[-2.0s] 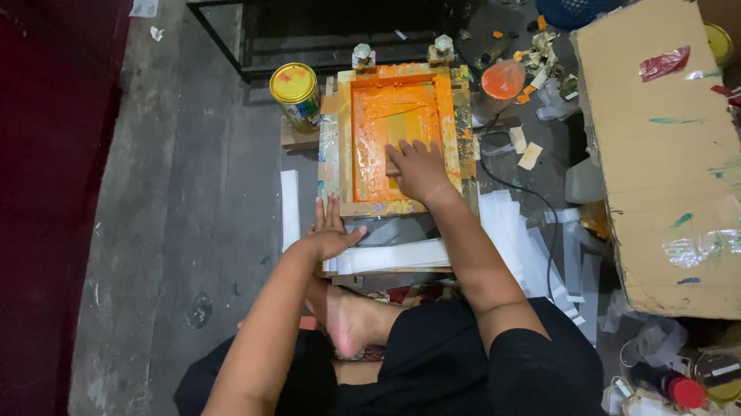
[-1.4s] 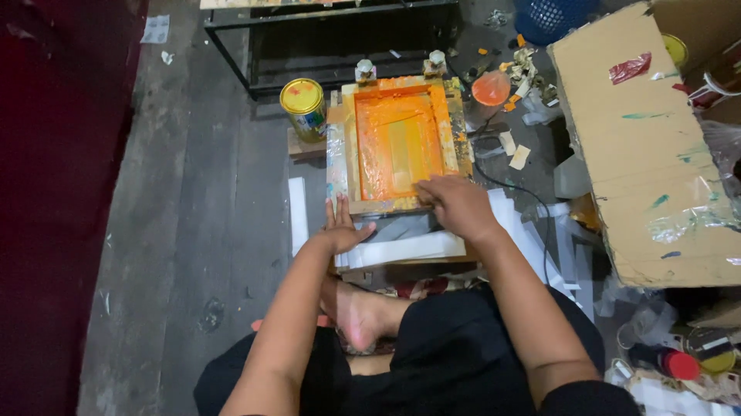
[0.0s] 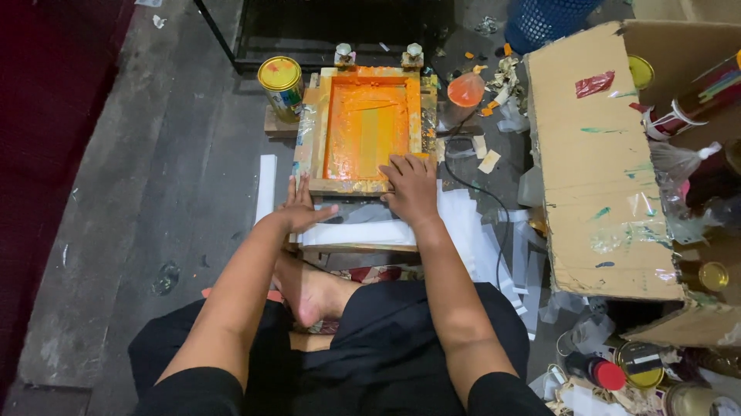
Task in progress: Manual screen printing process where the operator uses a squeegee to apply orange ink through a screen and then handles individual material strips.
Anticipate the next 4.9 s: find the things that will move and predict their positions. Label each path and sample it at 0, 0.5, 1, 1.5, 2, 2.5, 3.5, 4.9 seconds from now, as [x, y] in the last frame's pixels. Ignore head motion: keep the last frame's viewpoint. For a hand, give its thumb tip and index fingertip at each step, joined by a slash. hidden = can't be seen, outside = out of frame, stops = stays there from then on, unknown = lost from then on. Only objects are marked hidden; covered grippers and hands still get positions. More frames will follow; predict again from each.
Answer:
wooden squeegee: [410, 163] [411, 137] [410, 134] [407, 140] [408, 155] stops
orange-inked wooden screen frame: [368, 129] [363, 114] [362, 112] [361, 116] [360, 121] [372, 108] stops
translucent white strip: hidden [361, 184] [364, 185] [355, 196] [333, 239] [321, 271] [345, 306] [298, 281]
left hand: [341, 207]/[308, 177] [337, 207]/[310, 181] [360, 198]/[355, 176] [340, 207]/[349, 198] [293, 254]/[292, 237] [273, 270]/[270, 264] [303, 294]/[299, 288] [264, 280]/[261, 274]
right hand: [383, 199]/[380, 168] [377, 169]/[385, 145] [378, 168]/[387, 143] [375, 175]/[388, 146] [380, 191]/[383, 159] [348, 284]/[349, 251] [323, 288]/[330, 293] [358, 257]/[354, 246]

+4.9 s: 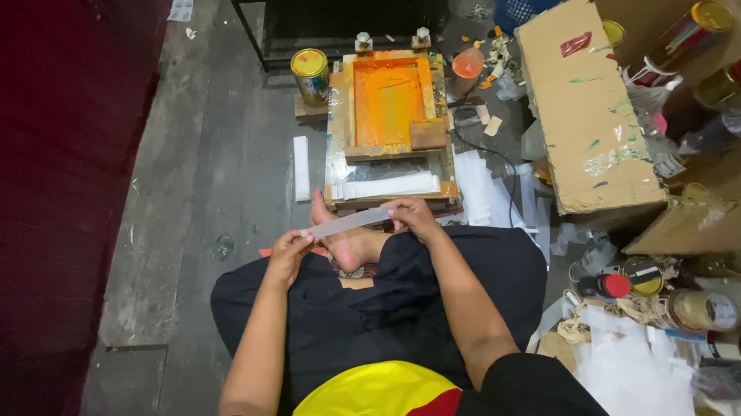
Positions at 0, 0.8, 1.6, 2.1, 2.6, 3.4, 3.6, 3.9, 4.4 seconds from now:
translucent white strip: [347, 223] [350, 216] [349, 200] [361, 207] [372, 200] [390, 194] [391, 194] [403, 200] [430, 208]
left hand: [313, 237]/[309, 234] [303, 233]/[311, 226] [303, 202]/[301, 182] [394, 197]/[385, 176] [352, 196]/[324, 182] [345, 196]/[323, 180] [347, 196]/[324, 180] [356, 196]/[333, 176] [382, 203]/[344, 176]
right hand: [389, 212]/[384, 205] [386, 199]/[382, 197] [397, 196]/[391, 190] [398, 206]/[392, 198] [423, 191]/[420, 184] [445, 181]/[424, 171] [436, 183]/[420, 173] [422, 190]/[407, 182] [395, 210]/[382, 199]

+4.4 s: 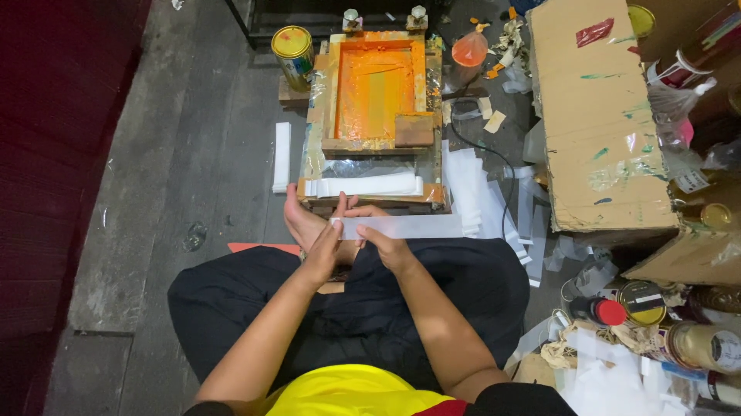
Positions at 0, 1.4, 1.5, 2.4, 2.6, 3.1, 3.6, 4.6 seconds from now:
translucent white strip: [397, 226] [376, 223] [370, 224] [309, 231] [304, 234] [306, 238] [306, 235] [276, 145]
left hand: [340, 219]/[303, 184] [322, 220]/[344, 220] [317, 222]/[337, 214] [252, 234]/[268, 225] [247, 238]/[259, 228] [251, 248]/[255, 242] [256, 251]/[255, 243] [274, 193]/[269, 187]
right hand: [358, 226]/[347, 210] [369, 219]/[357, 207] [369, 218]/[358, 207] [364, 220]/[354, 206] [357, 224]/[349, 207] [353, 228]/[348, 208] [351, 228]/[351, 206] [280, 106]/[273, 106]

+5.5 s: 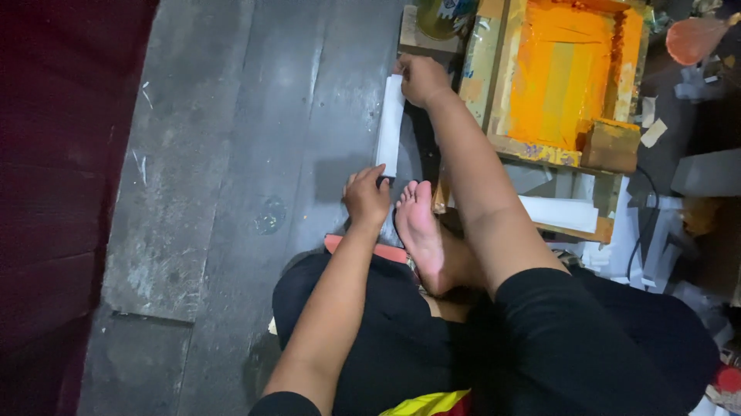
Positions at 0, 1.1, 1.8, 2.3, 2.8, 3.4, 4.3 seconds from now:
translucent white strip: [390, 125] [386, 137] [384, 139] [384, 139] [384, 134] [401, 145] [401, 145]
left hand: [384, 184]/[384, 167] [392, 200]/[397, 168] [387, 185]/[387, 170] [389, 188]/[389, 172] [390, 182]/[391, 144] [391, 168]/[363, 141] [455, 263]/[455, 232]
right hand: [412, 83]/[399, 75] [379, 106]/[382, 87] [380, 110]/[384, 91] [378, 110]/[381, 90] [373, 104]/[378, 78] [368, 128]/[370, 120] [592, 258]/[621, 240]

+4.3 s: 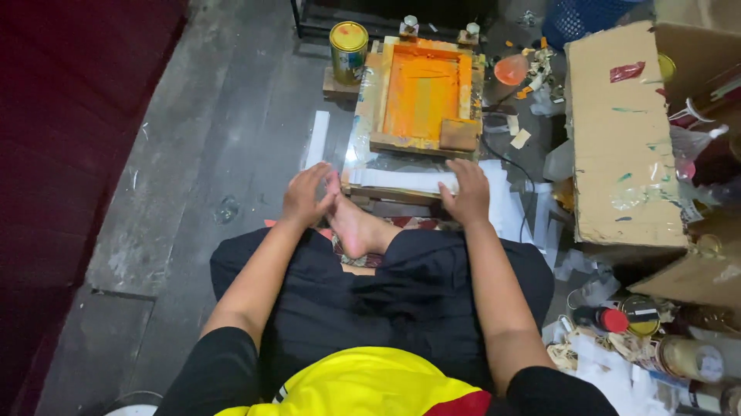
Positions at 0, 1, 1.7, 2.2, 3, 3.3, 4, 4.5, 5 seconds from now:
stack of white strips: [403, 180] [410, 173] [408, 172] [410, 171] [414, 170] [416, 169] [418, 166] [421, 163] [427, 162]
left hand: [337, 194]/[331, 166] [370, 181]/[370, 154] [365, 178]/[365, 155] [364, 177]/[366, 154] [364, 176]/[365, 153] [364, 175]/[364, 154] stops
right hand: [438, 184]/[446, 161] [436, 189]/[441, 160] [433, 189]/[434, 164] stops

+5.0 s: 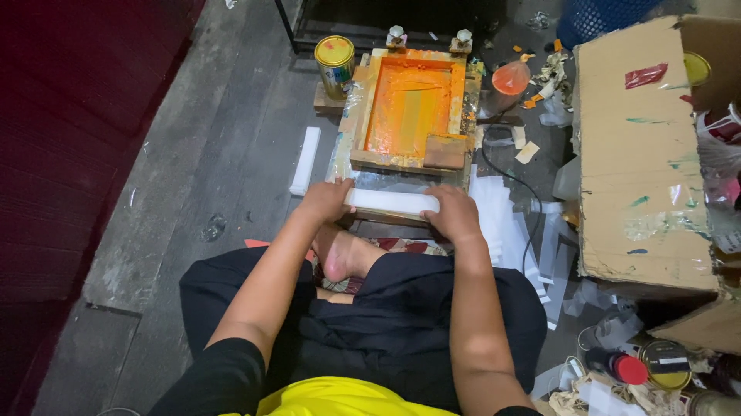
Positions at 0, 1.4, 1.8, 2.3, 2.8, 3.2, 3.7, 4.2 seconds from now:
translucent white strip: hidden [404, 212] [401, 211] [400, 203] [414, 202] [434, 213] [430, 226] [395, 208]
stack of white strips: [391, 201] [411, 228] stops
left hand: [351, 208]/[348, 187] [390, 225]/[390, 203] [363, 228]/[359, 205] [340, 201]/[349, 183] [344, 192]/[366, 170] [362, 198]/[382, 178] [391, 222]/[409, 215] [329, 197]/[344, 187]
right hand: [426, 214]/[425, 194] [430, 226]/[429, 202] [439, 224]/[438, 203] [439, 223]/[443, 198] [450, 222]/[481, 192] [479, 237]/[504, 175] [403, 221]/[398, 184] [437, 205]/[430, 172]

